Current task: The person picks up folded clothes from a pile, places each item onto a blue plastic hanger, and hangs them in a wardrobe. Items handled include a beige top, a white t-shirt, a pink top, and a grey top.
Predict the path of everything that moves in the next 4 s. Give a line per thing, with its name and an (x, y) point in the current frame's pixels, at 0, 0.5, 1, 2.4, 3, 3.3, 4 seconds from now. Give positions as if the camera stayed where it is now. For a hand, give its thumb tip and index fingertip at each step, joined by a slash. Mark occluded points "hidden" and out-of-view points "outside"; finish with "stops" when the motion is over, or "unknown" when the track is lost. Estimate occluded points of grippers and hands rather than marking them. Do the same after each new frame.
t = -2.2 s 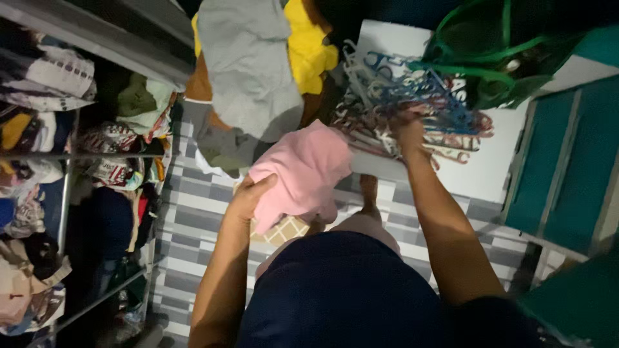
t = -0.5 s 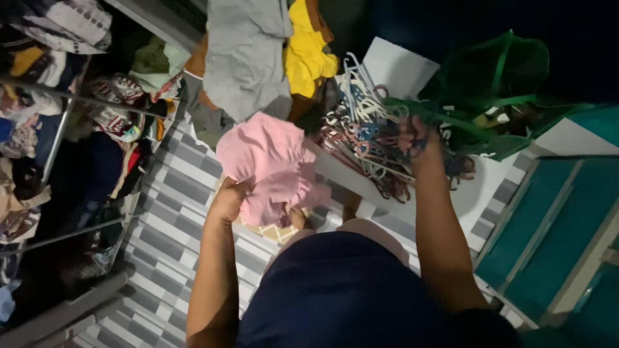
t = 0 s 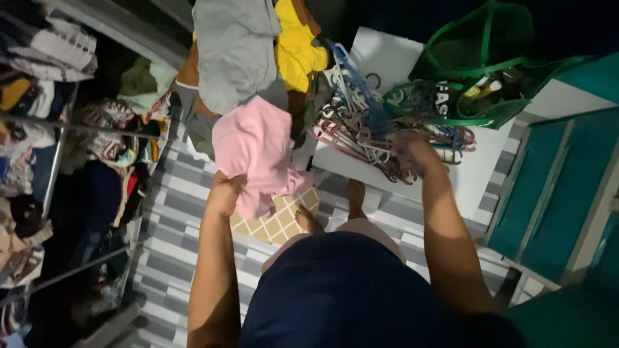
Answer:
pink top: (255, 155) (306, 154) (259, 141) (184, 204) (178, 235) (149, 234) (95, 241)
blue plastic hanger: (372, 116) (254, 99) (219, 99) (148, 162) (155, 159) (109, 173) (57, 182)
left hand: (245, 178)/(245, 162) (262, 142)/(265, 138) (206, 114)/(201, 109) (161, 213)/(118, 214) (129, 204)/(116, 214) (66, 212)/(49, 221) (127, 209)/(82, 205)
right hand: (393, 138)/(388, 136) (311, 124)/(312, 109) (290, 115)/(291, 96) (217, 177)/(211, 167) (209, 202)/(208, 201) (182, 200)/(185, 197) (137, 192)/(128, 182)

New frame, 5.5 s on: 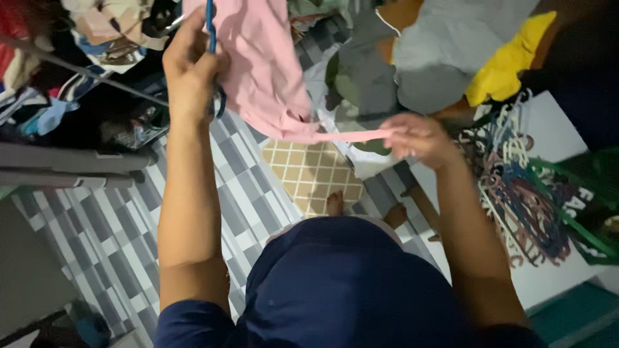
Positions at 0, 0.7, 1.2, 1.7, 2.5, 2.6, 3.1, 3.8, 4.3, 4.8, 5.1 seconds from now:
pink top: (263, 68) (262, 42) (312, 61) (308, 62) (340, 54) (334, 54) (307, 62) (281, 130) (293, 87) (305, 89) (312, 86)
blue plastic hanger: (212, 39) (315, 48) (379, 15) (369, 53) (406, 19) (385, 21) (327, 22) (276, 95) (326, 38) (329, 32) (342, 42)
left hand: (217, 54)/(209, 9) (313, 65)/(311, 41) (301, 112)/(296, 89) (346, 126)/(341, 113) (344, 136)/(350, 119) (336, 123)/(351, 107) (347, 109)/(350, 100) (324, 72)/(328, 79) (350, 126)/(348, 112) (356, 139)/(354, 130) (379, 138)/(377, 110)
right hand: (389, 139)/(380, 134) (335, 112)/(333, 67) (359, 53)/(359, 38) outside (384, 59)/(386, 49) (379, 68)/(377, 67) (361, 85)/(361, 77) (353, 109)/(351, 95) (366, 93)/(363, 94) (361, 90)/(361, 87) (385, 100)/(387, 94)

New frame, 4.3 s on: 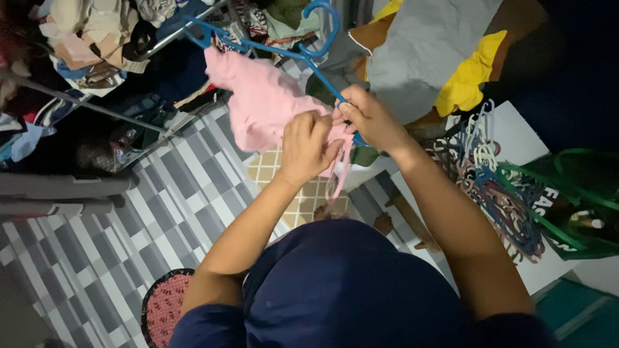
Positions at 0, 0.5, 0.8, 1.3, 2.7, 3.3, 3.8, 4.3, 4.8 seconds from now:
pink top: (273, 102) (285, 104) (291, 101) (437, 144) outside outside outside outside outside
blue plastic hanger: (302, 56) (304, 51) (317, 60) (486, 109) outside hidden hidden hidden hidden
left hand: (330, 136)/(326, 123) (336, 148)/(334, 140) (357, 146)/(353, 120) (502, 209)/(499, 188) outside outside unknown
right hand: (343, 106)/(339, 106) (337, 103)/(337, 100) (360, 111)/(361, 105) (514, 212)/(518, 193) outside unknown

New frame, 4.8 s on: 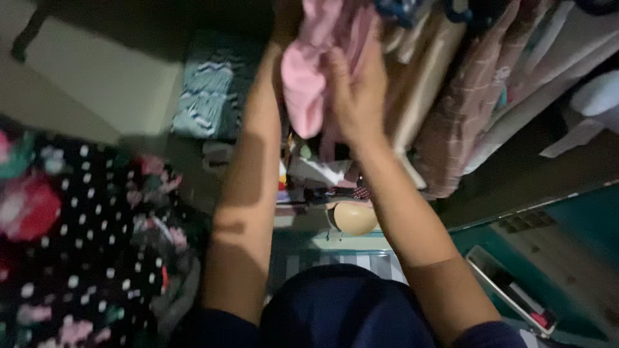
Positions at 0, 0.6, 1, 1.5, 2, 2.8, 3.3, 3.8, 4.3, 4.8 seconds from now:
pink top: (317, 72) (311, 93) hidden hidden hidden hidden hidden hidden hidden hidden
left hand: (325, 30)/outside (307, 238)/(298, 225) outside outside outside outside unknown
right hand: (335, 59)/(371, 21) (318, 253)/(306, 246) outside outside outside outside outside unknown

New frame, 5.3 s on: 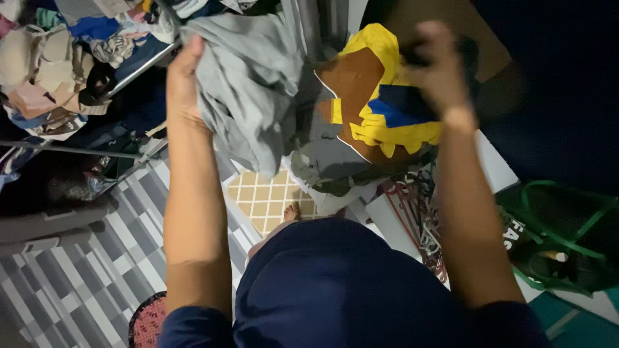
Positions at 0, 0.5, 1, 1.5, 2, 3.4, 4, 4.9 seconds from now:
grey top: (247, 87) (248, 131) (218, 76) (182, 97) (238, 118) (455, 201) (425, 198) (416, 204)
navy and blue garment: (416, 97) (432, 90) stops
left hand: (197, 36)/(219, 25) (228, 102)/(226, 89) (139, 104)/(125, 102) (151, 136)/(166, 123) (176, 142)/(172, 129) (406, 183)/(421, 171) (383, 186)/(391, 170) (368, 197)/(382, 173)
right hand: (399, 75)/(426, 25) (276, 119)/(271, 98) outside outside outside (476, 255)/(480, 251) (477, 246)/(494, 234) (479, 181)/(473, 178)

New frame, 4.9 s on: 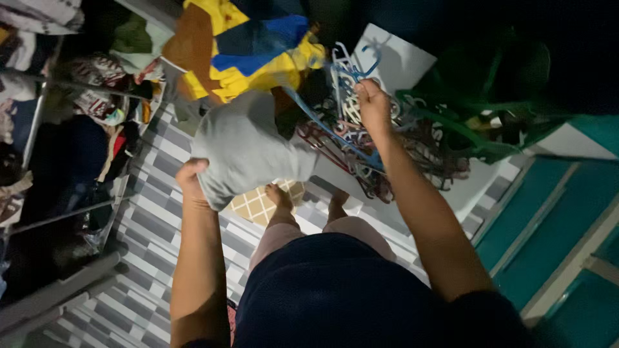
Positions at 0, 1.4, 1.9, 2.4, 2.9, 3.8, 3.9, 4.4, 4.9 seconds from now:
grey top: (250, 150) (211, 161) (209, 143) (205, 116) (236, 105) (246, 87) (253, 77) (323, 64) (290, 67)
blue plastic hanger: (334, 92) (163, 148) (200, 121) (182, 54) (207, 39) (269, 14) outside (420, 47) (380, 24)
left hand: (201, 165)/(221, 132) (173, 145)/(184, 134) (177, 134)/(162, 120) (270, 155)/(250, 133) (183, 71)/(179, 76) (181, 39)/(183, 24) (222, 34)/(216, 20) outside outside
right hand: (356, 86)/(352, 85) (231, 153)/(229, 145) (275, 149)/(268, 138) (274, 135)/(266, 120) (284, 117)/(282, 103) (313, 117)/(311, 112) (330, 110)/(331, 100) (356, 157)/(362, 149) (342, 130)/(349, 124)

